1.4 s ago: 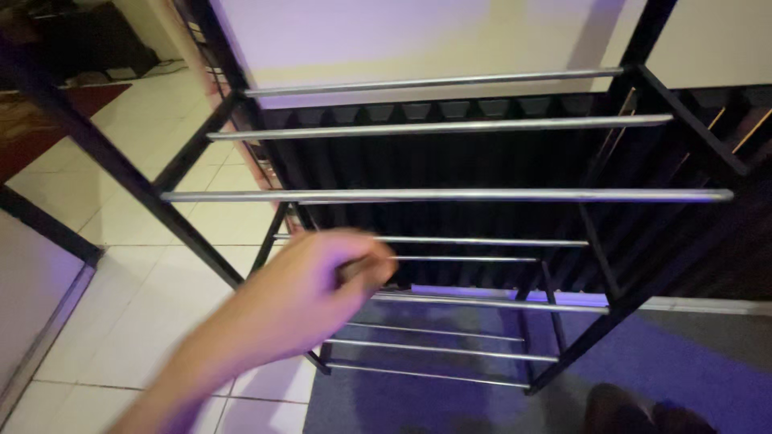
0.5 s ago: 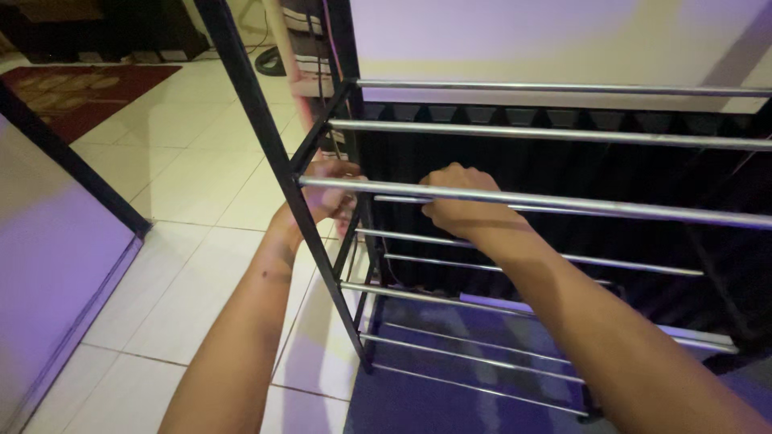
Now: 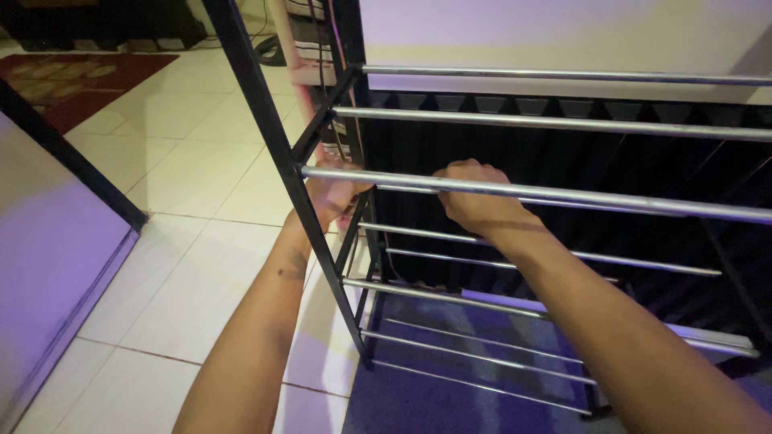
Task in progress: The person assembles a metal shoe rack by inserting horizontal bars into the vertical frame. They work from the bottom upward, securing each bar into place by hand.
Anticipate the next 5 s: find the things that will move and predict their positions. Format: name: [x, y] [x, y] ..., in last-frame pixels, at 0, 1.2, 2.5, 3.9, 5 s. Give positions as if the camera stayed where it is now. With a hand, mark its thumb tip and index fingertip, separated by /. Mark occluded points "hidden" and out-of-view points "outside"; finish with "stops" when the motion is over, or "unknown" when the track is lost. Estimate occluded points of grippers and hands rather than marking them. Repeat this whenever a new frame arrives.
left hand: [369, 180]/[362, 189] [373, 182]/[369, 180] [378, 244]/[377, 241] [369, 235]/[364, 244] [370, 398]/[375, 396]
right hand: [442, 191]/[438, 191] [440, 188]/[442, 190] [453, 253]/[457, 244] [450, 251]/[455, 251] outside

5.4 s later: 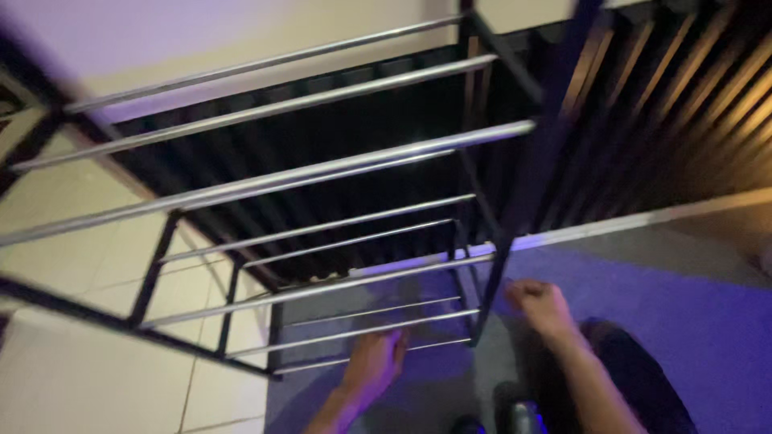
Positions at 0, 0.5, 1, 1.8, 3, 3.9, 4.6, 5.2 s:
left hand: [399, 346]/[400, 339] [446, 284]/[443, 274] [445, 280]/[444, 267] [429, 279]/[431, 272] [436, 270]/[435, 265] [353, 374]/[357, 369] [182, 337]/[191, 344] [212, 316]/[214, 309]
right hand: [513, 291]/[511, 292] [463, 277]/[464, 273] [459, 277]/[460, 265] [463, 280]/[463, 265] [459, 278]/[460, 271] [513, 314]/[512, 315] [283, 310]/[295, 303] [292, 284]/[292, 267]

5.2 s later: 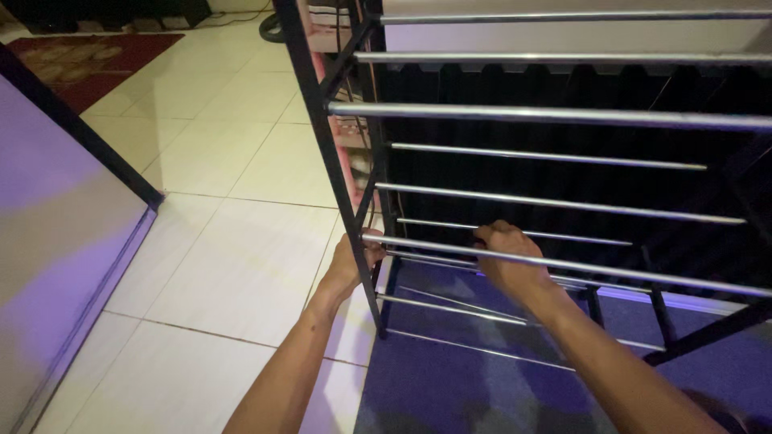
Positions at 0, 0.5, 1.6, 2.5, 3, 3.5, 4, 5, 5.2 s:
left hand: [383, 251]/[384, 246] [378, 235]/[384, 233] [383, 237]/[387, 232] [385, 245]/[385, 237] [386, 236]/[388, 225] [388, 233]/[390, 214] [388, 236]/[390, 217] [371, 240]/[380, 236] [348, 284]/[356, 289]
right hand: [482, 248]/[480, 232] [465, 231]/[466, 226] [468, 222]/[469, 228] [666, 385]/[661, 398] [669, 255]/[668, 243] [646, 262]/[645, 240] [642, 260]/[636, 247] [694, 271]/[646, 272] [691, 305]/[654, 309]

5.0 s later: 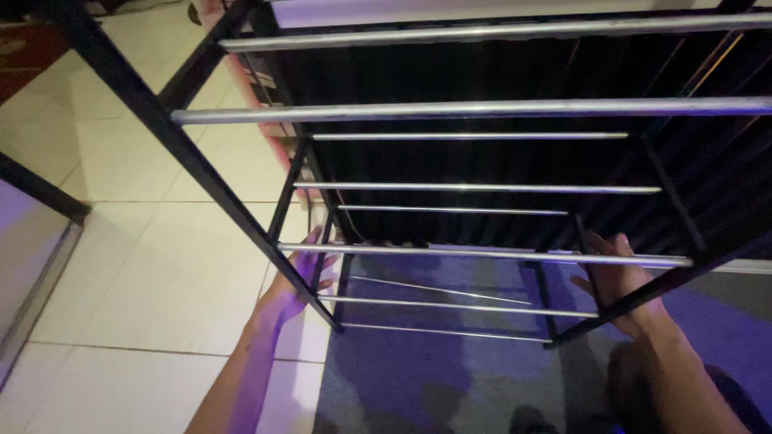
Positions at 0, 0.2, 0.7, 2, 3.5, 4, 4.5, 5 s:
silver metal bar: [440, 291] [440, 291] [440, 291] [454, 283] [449, 288] [446, 289] [443, 286] [439, 287]
left hand: [304, 242]/[317, 234] [292, 288]/[303, 292] [489, 327]/[492, 318] [520, 293]/[527, 282] [520, 298]/[520, 291] [519, 298]/[520, 289] [521, 291]/[518, 285] [514, 291]/[514, 287]
right hand: [619, 237]/[579, 240] [621, 269]/[590, 275] [557, 306]/[548, 300] [563, 295]/[544, 303] [557, 299]/[544, 302] [557, 297]/[546, 299] [558, 296]/[546, 296] [548, 288]/[542, 300]

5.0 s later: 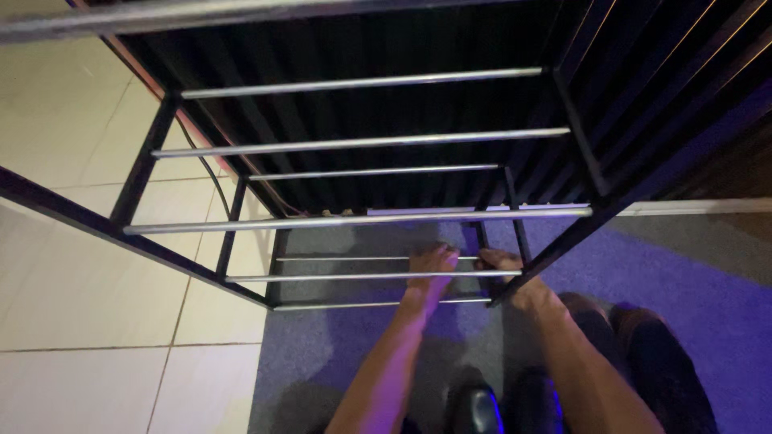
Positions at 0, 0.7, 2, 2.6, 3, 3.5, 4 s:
left hand: [453, 256]/[456, 251] [452, 257]/[456, 251] [449, 263]/[456, 254] [452, 258]/[458, 249] [385, 265]/[384, 257] [281, 317]/[282, 315] [257, 299]/[241, 281]
right hand: [484, 250]/[478, 263] [489, 251]/[478, 265] [487, 251]/[477, 267] [481, 260]/[473, 262] [502, 261]/[491, 267] [420, 346]/[424, 339] [286, 281]/[285, 272]

